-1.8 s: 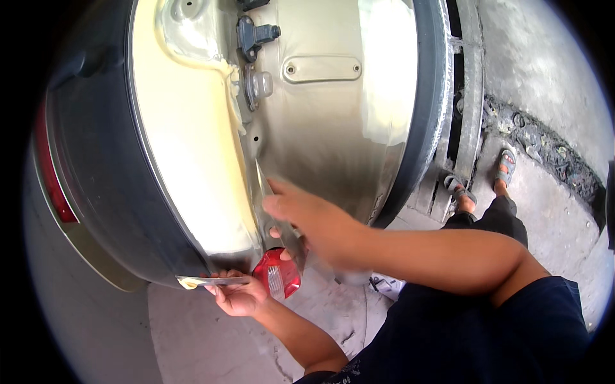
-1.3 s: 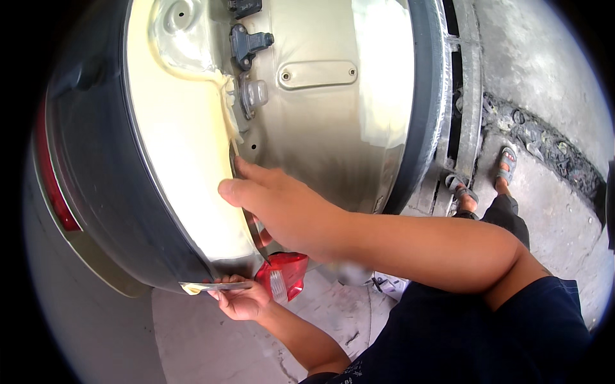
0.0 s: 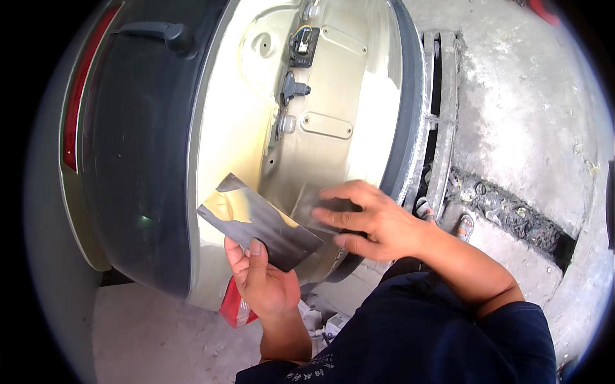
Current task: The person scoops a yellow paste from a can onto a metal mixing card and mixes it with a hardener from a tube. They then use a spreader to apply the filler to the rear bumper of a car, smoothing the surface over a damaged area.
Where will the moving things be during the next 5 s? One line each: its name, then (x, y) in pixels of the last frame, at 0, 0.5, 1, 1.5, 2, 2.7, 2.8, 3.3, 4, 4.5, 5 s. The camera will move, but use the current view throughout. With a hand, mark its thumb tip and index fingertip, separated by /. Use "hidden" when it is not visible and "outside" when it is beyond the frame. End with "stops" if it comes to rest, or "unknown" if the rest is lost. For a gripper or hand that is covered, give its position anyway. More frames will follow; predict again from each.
metal mixing card with yellow filler: (258, 223) (250, 213) (238, 211) (169, 269) (169, 267) (170, 266) (170, 266) (170, 267) (211, 229) (219, 280) (213, 293)
dark metal spreader blade: (322, 209) (341, 189) (321, 183) (290, 176) (292, 175) (278, 156) (290, 155) (295, 141) (273, 229) (319, 207) (288, 152)
left hand: (257, 244)/(239, 219) (264, 238)/(235, 211) (256, 240)/(226, 213) (175, 274)/(165, 257) (177, 274)/(169, 258) (174, 271)/(168, 257) (174, 272)/(169, 257) (175, 272)/(169, 258) (232, 264)/(215, 238) (225, 295)/(214, 275) (220, 304)/(207, 283)
right hand: (344, 239)/(320, 213) (366, 225)/(348, 199) (345, 217)/(330, 191) (288, 146)/(269, 155) (291, 141)/(270, 159) (276, 115)/(256, 143) (289, 112)/(266, 139) (290, 96)/(266, 131) (301, 272)/(268, 230) (321, 183)/(301, 183) (293, 114)/(271, 134)

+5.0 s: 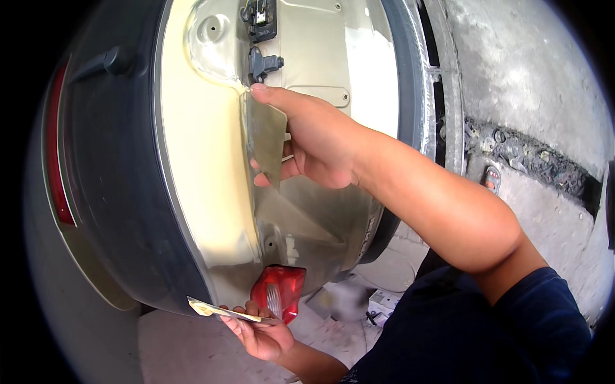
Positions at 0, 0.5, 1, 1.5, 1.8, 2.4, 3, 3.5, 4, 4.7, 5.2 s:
metal mixing card with yellow filler: (232, 313) (232, 310) (232, 309) (247, 292) (235, 284) (248, 298) (261, 335) (242, 343) (236, 342) (289, 304) (323, 301)
dark metal spreader blade: (267, 139) (291, 145) (262, 128) (295, 189) (310, 257) (298, 199) (228, 297) (204, 317) (202, 319) (308, 281) (332, 277)
left hand: (241, 323)/(222, 304) (242, 320)/(221, 298) (242, 319)/(222, 297) (253, 307)/(232, 282) (241, 298)/(224, 276) (259, 313)/(239, 288) (259, 336)/(248, 309) (224, 333)/(221, 314) (225, 343)/(225, 320) (295, 328)/(299, 294) (314, 317)/(321, 282)
right hand: (257, 91)/(242, 123) (275, 92)/(255, 129) (246, 82)/(237, 119) (284, 179)/(265, 157) (335, 281)/(301, 259) (302, 181)/(276, 182) (244, 152)/(260, 100) (235, 211)/(259, 149) (251, 265)/(259, 204) (310, 250)/(279, 236) (325, 268)/(301, 258)

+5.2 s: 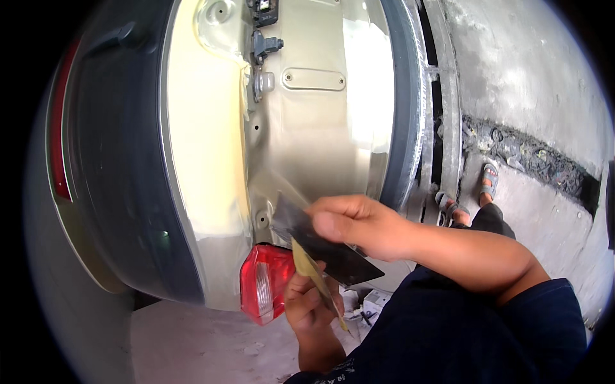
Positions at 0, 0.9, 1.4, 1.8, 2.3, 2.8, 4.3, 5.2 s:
metal mixing card with yellow filler: (315, 278) (233, 244) (190, 280) stops
dark metal spreader blade: (325, 245) (296, 216) (297, 219) (284, 222) (285, 220) (287, 216) (275, 174) (283, 156)
left hand: (305, 295)/(313, 258) (248, 266)/(217, 249) (195, 287)/(185, 274) (197, 289)/(186, 276) (198, 289)/(186, 275) (197, 288)/(186, 273) (203, 287)/(190, 270) (201, 289)/(193, 276)
right hand: (317, 232)/(293, 226) (323, 247)/(297, 226) (288, 191)/(273, 207) (271, 194)/(263, 214) (277, 189)/(267, 212) (279, 184)/(269, 210) (263, 140)/(249, 168) (273, 119)/(264, 145)

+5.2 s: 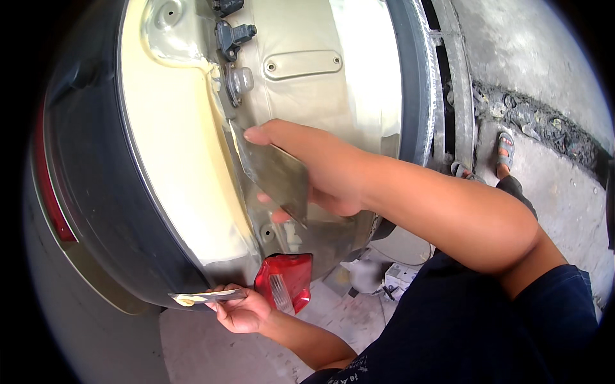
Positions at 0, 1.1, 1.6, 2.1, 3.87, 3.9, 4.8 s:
metal mixing card with yellow filler: (207, 298) (254, 281) (342, 230) (528, 321) (546, 322) (546, 325) (497, 335)
dark metal spreader blade: (273, 173) (320, 256) (463, 164) (555, 323) (556, 309) (557, 312) (516, 334)
yellow plastic spreader: hidden hidden hidden outside (563, 333) (562, 337) outside
left hand: (216, 306)/(206, 295) (256, 305)/(235, 275) (339, 259)/(332, 212) (518, 326)/(543, 315) (542, 330)/(553, 311) (542, 332)/(554, 313) (488, 344)/(497, 325)
right hand: (251, 135)/(249, 160) (357, 275)/(320, 262) (468, 193)/(441, 140) (551, 329)/(565, 315) (560, 323)/(563, 320) (560, 327)/(563, 325) (504, 354)/(518, 342)

